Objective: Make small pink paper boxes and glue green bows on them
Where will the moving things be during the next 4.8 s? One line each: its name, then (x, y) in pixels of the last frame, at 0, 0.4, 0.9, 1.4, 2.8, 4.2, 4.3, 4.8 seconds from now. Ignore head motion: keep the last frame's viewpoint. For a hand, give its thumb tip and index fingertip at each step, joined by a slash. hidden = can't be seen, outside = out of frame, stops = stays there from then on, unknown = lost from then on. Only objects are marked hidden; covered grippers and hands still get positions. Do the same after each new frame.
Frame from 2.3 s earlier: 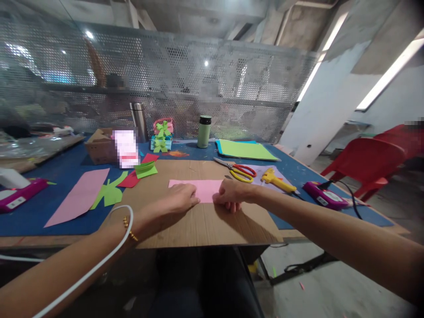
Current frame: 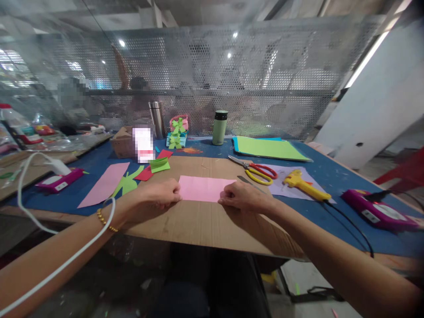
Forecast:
folded pink paper sheet: (207, 189) (207, 189) (206, 190) (204, 189) (197, 189) stops
left hand: (177, 200)/(173, 201) (189, 198)/(188, 193) (211, 229)/(211, 202) (205, 231)/(205, 202) (222, 228)/(219, 204) (223, 230)/(220, 205) (223, 229)/(220, 205) (225, 227)/(224, 202)
right hand: (221, 200)/(231, 204) (222, 200)/(231, 205) (236, 201)/(247, 207) (238, 208)/(233, 210) (220, 193)/(220, 193) stops

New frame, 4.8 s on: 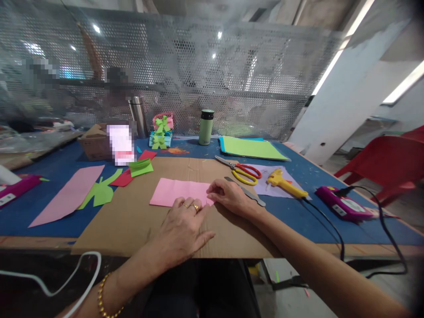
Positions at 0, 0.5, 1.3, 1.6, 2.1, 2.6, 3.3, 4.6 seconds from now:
right hand: (210, 196)/(209, 193) (210, 193)/(210, 192) (228, 201)/(217, 203) (225, 202)/(217, 201) (225, 206)/(215, 204) (219, 197)/(220, 197) (216, 197)/(222, 199) (220, 199)/(219, 198)

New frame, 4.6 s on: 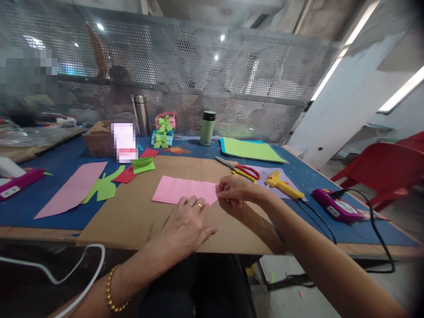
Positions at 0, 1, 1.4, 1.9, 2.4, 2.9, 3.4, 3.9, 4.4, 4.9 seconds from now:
left hand: (215, 230)/(209, 206) (208, 202)/(203, 211) (209, 208)/(207, 217) (208, 211)/(206, 217) (206, 213)/(207, 220) (210, 213)/(207, 220) (210, 210)/(207, 220) (209, 214)/(206, 221) (211, 223)/(211, 214) (209, 220)/(212, 209)
right hand: (221, 198)/(220, 197) (213, 198)/(218, 196) (214, 197)/(218, 196) (213, 197)/(217, 196) (214, 198)/(218, 196) (213, 197)/(218, 195) (213, 197)/(218, 195) (213, 197)/(218, 195) (220, 200)/(218, 202) (223, 207)/(219, 206)

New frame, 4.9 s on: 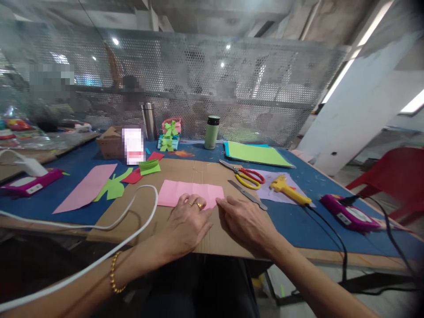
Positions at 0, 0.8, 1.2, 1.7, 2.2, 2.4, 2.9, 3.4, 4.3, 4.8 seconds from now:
folded pink paper sheet: (191, 194) (192, 194) (193, 196) (195, 205) (200, 215) (202, 217) (206, 217) (208, 217) stops
left hand: (210, 222)/(214, 211) (161, 211)/(167, 205) (181, 220)/(187, 220) (183, 260)/(187, 227) (179, 248)/(190, 245) (179, 251)/(190, 254) (191, 236)/(193, 241) (192, 228)/(187, 237) (192, 226)/(190, 232) (192, 226)/(191, 226)
right hand: (225, 210)/(222, 209) (212, 214)/(215, 217) (208, 220)/(202, 216) (196, 238)/(195, 231) (204, 248)/(202, 240) (204, 251)/(206, 245) (210, 252)/(201, 241) (213, 254)/(204, 245) (212, 253)/(202, 242) (212, 253)/(202, 242)

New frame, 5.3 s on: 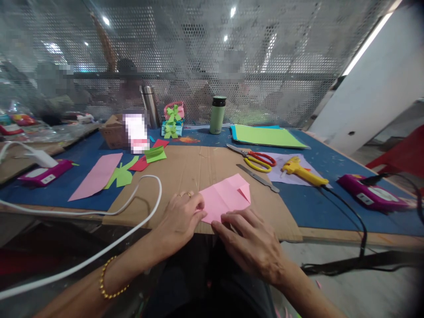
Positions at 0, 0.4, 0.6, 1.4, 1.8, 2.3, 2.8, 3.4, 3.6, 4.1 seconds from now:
folded pink paper sheet: (219, 199) (219, 199) (219, 199) (218, 199) (217, 199) (217, 199) (217, 199) (217, 181) stops
left hand: (203, 210)/(202, 214) (202, 211)/(201, 215) (202, 211)/(201, 215) (205, 219)/(203, 220) (208, 234)/(208, 211) (210, 234)/(208, 213) (208, 240)/(210, 218) (211, 223)/(205, 194) stops
right hand: (226, 235)/(213, 224) (226, 235)/(213, 224) (226, 235)/(214, 224) (224, 235)/(213, 225) (224, 235)/(213, 224) (223, 236)/(214, 226) (223, 234)/(212, 225) (206, 215)/(210, 206) (213, 189)/(210, 192) (206, 192)/(202, 186)

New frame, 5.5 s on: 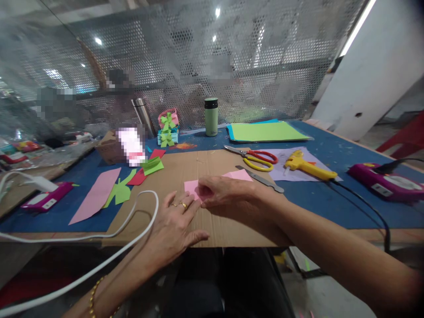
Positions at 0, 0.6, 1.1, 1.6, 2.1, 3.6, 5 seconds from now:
left hand: (211, 235)/(202, 201) (208, 231)/(204, 204) (208, 237)/(204, 205) (192, 212)/(199, 201) (201, 217)/(202, 204) (190, 194)/(180, 195) (203, 203)/(195, 201)

